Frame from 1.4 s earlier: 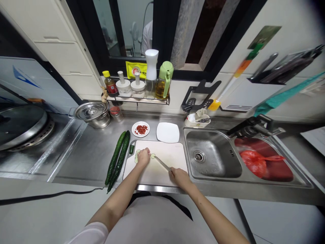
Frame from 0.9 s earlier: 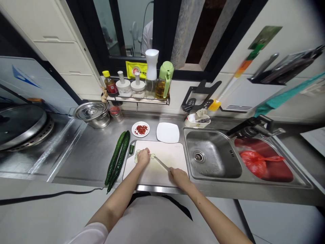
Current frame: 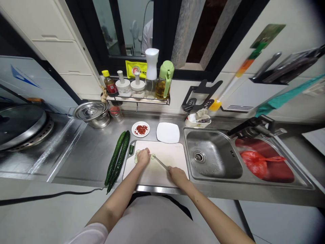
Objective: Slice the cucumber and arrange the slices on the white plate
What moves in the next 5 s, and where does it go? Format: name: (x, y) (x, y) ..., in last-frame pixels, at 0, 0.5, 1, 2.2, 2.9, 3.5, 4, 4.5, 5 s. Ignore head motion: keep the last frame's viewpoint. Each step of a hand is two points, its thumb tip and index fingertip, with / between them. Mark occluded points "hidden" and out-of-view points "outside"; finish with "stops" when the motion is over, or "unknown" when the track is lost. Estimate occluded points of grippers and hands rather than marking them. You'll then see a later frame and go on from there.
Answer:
kitchen knife with black handle: (165, 167) (165, 167) (165, 167) (168, 170) (169, 171) (168, 170) (180, 167) stops
thin cucumber slice: (153, 157) (153, 157) (153, 157) (153, 157) (154, 156) (137, 162) stops
left hand: (149, 154)/(149, 153) (149, 154)/(149, 153) (150, 154)/(149, 154) (151, 155)/(150, 153) (152, 156)/(152, 155) (136, 162)/(135, 162) stops
right hand: (171, 171)/(169, 171) (171, 171)/(169, 171) (171, 171)/(169, 170) (174, 176)/(172, 175) (174, 175)/(173, 175) (173, 175)/(173, 176) (181, 163)/(181, 166) (182, 163)/(183, 163) (182, 165)/(184, 163)

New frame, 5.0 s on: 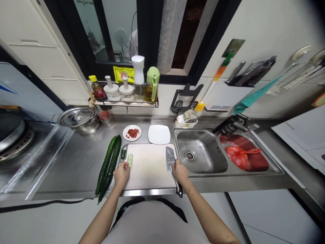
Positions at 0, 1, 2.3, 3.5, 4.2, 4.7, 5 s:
kitchen knife with black handle: (173, 165) (172, 155) stops
thin cucumber slice: (131, 167) (145, 161) (145, 156) (147, 160) (151, 155) (166, 136) (168, 134)
left hand: (128, 166)/(128, 166) (144, 159)/(142, 156) (145, 154)/(143, 149) (146, 153)/(143, 147) (151, 149)/(148, 144) (148, 141)/(147, 136) (149, 137)/(148, 133)
right hand: (173, 164)/(175, 163) (149, 158)/(147, 158) (148, 157)/(145, 156) (146, 155)/(148, 162) (151, 152)/(152, 154) (166, 135)/(166, 137) (169, 132)/(169, 135)

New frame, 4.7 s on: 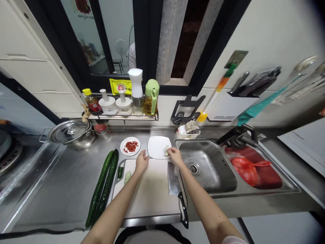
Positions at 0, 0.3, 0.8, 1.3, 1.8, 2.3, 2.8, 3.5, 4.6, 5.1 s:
white square plate: (159, 148) (159, 147) (159, 148) (152, 170) (152, 183) (151, 185) stops
thin cucumber slice: (167, 150) (169, 148) (169, 147) (165, 168) (165, 181) (164, 183) (163, 183) (163, 182) (148, 168) (148, 169)
left hand: (147, 156)/(146, 150) (148, 151)/(146, 146) (147, 153)/(148, 149) (138, 177)/(138, 172) (135, 191)/(136, 186) (134, 193)/(135, 187) (135, 192)/(135, 186) (133, 190)/(134, 182) (143, 170)/(144, 168) (147, 169)/(148, 166)
right hand: (167, 150)/(167, 152) (169, 145)/(170, 148) (169, 145)/(169, 148) (165, 166)/(166, 169) (164, 178)/(166, 183) (165, 181)/(165, 186) (165, 182)/(164, 185) (165, 183)/(163, 186) (151, 171)/(149, 173) (150, 170)/(149, 173)

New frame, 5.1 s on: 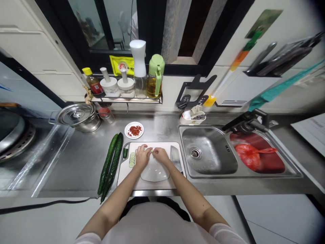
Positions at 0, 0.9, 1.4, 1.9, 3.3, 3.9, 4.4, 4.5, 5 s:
thin cucumber slice: (152, 151) (153, 152) (153, 153) (153, 153) (149, 162) stops
thin cucumber slice: hidden hidden hidden hidden (131, 165) (131, 165) (131, 164) (133, 165) (142, 168)
left hand: (151, 152)/(152, 148) (151, 152)/(152, 149) (151, 152)/(152, 149) (151, 152)/(152, 149) (127, 169)/(127, 166) (131, 166)/(128, 165) (130, 165)/(130, 165) (132, 164)/(131, 164) (142, 167)/(139, 162)
right hand: (154, 153)/(153, 155) (155, 153)/(155, 153) (157, 154)/(156, 155) (156, 154)/(156, 155) (172, 163)/(171, 163) (170, 166)/(169, 167) (164, 166)/(164, 167) (161, 165)/(161, 167) (143, 166)/(144, 166)

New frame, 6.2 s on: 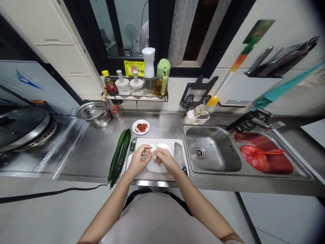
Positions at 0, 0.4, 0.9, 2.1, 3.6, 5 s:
thin cucumber slice: (154, 155) (154, 155) (155, 157) (152, 155) (157, 145) (157, 145)
left hand: (151, 155)/(151, 149) (150, 153)/(150, 151) (153, 153)/(151, 149) (152, 153)/(150, 146) (155, 148)/(156, 148) (155, 147)/(155, 145)
right hand: (153, 152)/(155, 155) (154, 152)/(155, 155) (155, 154)/(156, 157) (152, 153)/(154, 155) (160, 146)/(160, 147) (159, 146)/(159, 146)

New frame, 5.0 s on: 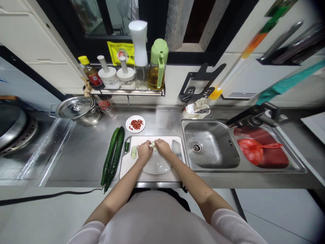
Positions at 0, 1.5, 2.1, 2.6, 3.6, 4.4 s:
left hand: (151, 147)/(151, 145) (154, 145)/(153, 145) (142, 140)/(143, 140) (148, 147)/(151, 144) (131, 158)/(130, 155) (130, 157)/(131, 154)
right hand: (156, 145)/(155, 144) (159, 145)/(161, 144) (172, 144)/(171, 144) (159, 155)/(157, 151) (169, 159)/(168, 155) (168, 159)/(166, 155)

